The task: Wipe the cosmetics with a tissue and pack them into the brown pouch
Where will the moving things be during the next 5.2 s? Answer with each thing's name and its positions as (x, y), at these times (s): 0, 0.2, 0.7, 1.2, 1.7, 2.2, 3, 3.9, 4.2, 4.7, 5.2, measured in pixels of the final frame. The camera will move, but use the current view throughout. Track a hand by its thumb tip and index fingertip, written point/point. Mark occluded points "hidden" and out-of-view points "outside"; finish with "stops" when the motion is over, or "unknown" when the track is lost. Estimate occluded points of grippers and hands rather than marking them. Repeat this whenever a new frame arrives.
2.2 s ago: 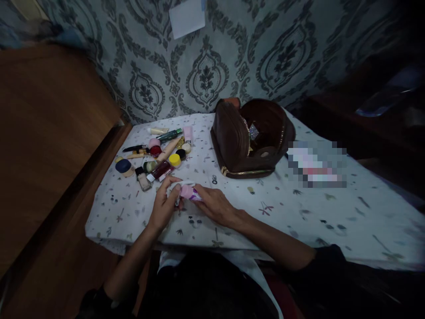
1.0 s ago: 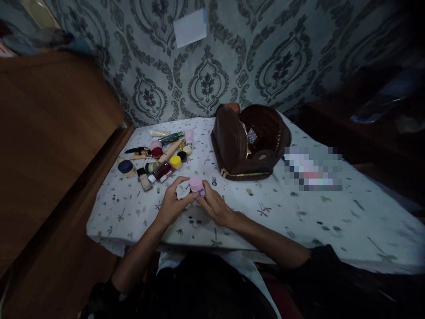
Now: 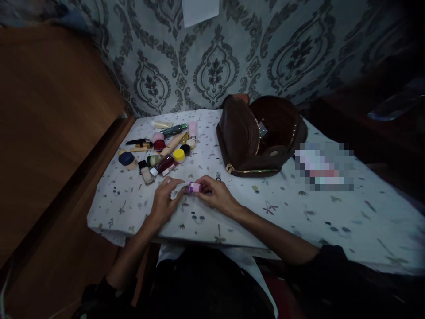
pink and white cosmetic tube: (193, 188) (196, 189) (187, 188) (188, 188) (190, 186) (190, 183) (194, 181) (193, 179) (197, 181) (195, 180) (193, 179)
white tissue: (177, 191) (190, 194) (171, 191) (189, 195) (178, 188) (176, 181) (188, 178) (180, 174) (194, 187) (188, 186) (176, 178)
left hand: (184, 188)/(185, 184) (188, 195)/(194, 187) (173, 193)/(176, 185) (185, 201)/(195, 186) (175, 193)/(180, 180) (173, 184)/(178, 172) (185, 178)/(188, 169) (178, 179)/(184, 170) (188, 190)/(197, 177) (182, 189)/(189, 174) (173, 182)/(179, 169)
right hand: (195, 193)/(195, 187) (195, 194)/(196, 189) (197, 194)/(195, 188) (196, 194)/(195, 189) (195, 191)/(195, 188) (197, 186)/(195, 184) (199, 184)/(197, 178) (202, 186)/(199, 179) (201, 186)/(198, 180) stops

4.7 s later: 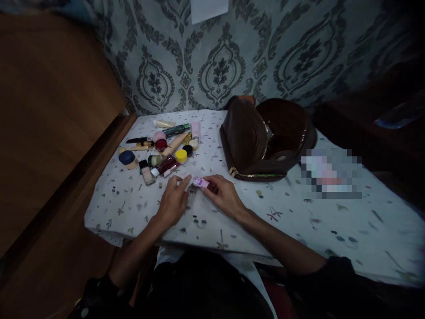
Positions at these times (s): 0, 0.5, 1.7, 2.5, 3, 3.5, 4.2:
white tissue: (191, 188) (179, 180) (189, 186) (195, 190) (183, 181) (188, 182) (190, 187)
left hand: (185, 191)/(192, 176) (175, 184)/(182, 170) (183, 187)/(190, 174) (191, 195)/(201, 180) (179, 188)/(186, 177) (185, 186)/(193, 176) (183, 191)/(191, 175)

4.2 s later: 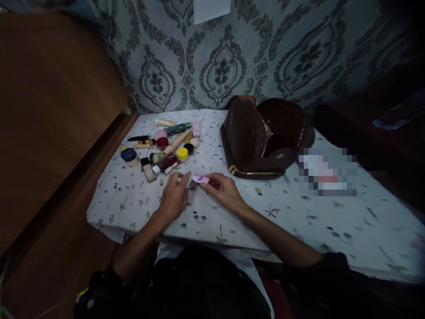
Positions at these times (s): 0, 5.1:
pink and white cosmetic tube: (200, 180) (262, 116)
right hand: (201, 183)/(201, 180) (276, 127)/(266, 129)

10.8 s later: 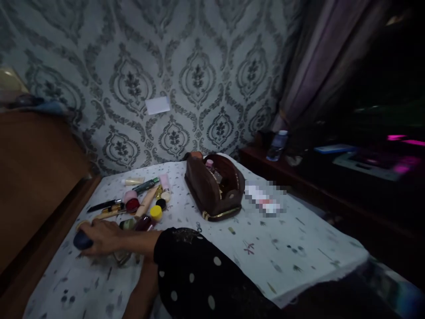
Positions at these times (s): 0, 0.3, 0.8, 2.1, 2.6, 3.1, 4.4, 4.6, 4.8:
white tissue: hidden hidden (160, 231) (172, 229) (167, 240) (176, 247) (169, 228) (164, 234) (165, 245)
cream jar with dark blue lid: (84, 241) (140, 220) (178, 233) stops
left hand: (164, 248)/(170, 236) (164, 246)/(167, 238) (159, 237)/(155, 223) (181, 229)/(172, 220) (169, 245)/(167, 230) (173, 251)/(178, 246) (174, 212)/(170, 216) (168, 221)/(165, 224) (169, 231)/(167, 235)
right hand: (73, 259)/(78, 231) (127, 237)/(132, 206) (177, 249)/(175, 218) (175, 248)/(177, 226) (175, 248)/(177, 224) (178, 244)/(175, 221) (176, 249)/(176, 221) (176, 250)/(173, 218) (175, 248)/(172, 217)

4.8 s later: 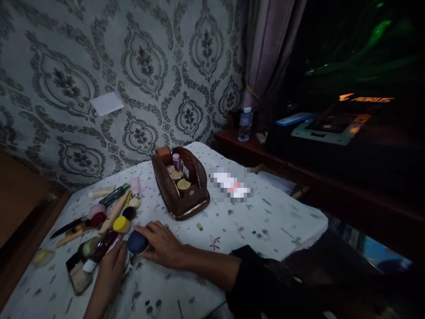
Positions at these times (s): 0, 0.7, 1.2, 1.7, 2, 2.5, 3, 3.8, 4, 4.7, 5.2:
white tissue: (126, 259) (119, 259) (124, 250) (127, 247) (133, 243) (131, 243) (134, 245) (124, 248) (132, 254) (124, 259) (128, 256)
cream jar with dark blue lid: (137, 244) (138, 245) (137, 249) (139, 245) (142, 240) (143, 245) (150, 244) (143, 251) (146, 248) (142, 258) (143, 265)
left hand: (129, 244)/(132, 246) (126, 251)/(126, 244) (125, 239)/(126, 237) (123, 235)/(131, 227) (133, 244)/(137, 228) (130, 236)/(132, 238) (135, 239)/(138, 242) (130, 241)/(133, 240) (133, 251)/(136, 248) (126, 253)/(132, 252) (127, 254)/(134, 260)
right hand: (137, 260)/(133, 228) (138, 263)/(131, 231) (132, 271)/(129, 232) (133, 256)/(129, 225) (133, 254)/(131, 229) (139, 264)/(135, 237) (146, 266)/(139, 233) (144, 266)/(134, 243) (141, 269)/(135, 245) (145, 272)/(132, 251) (146, 284)/(132, 254)

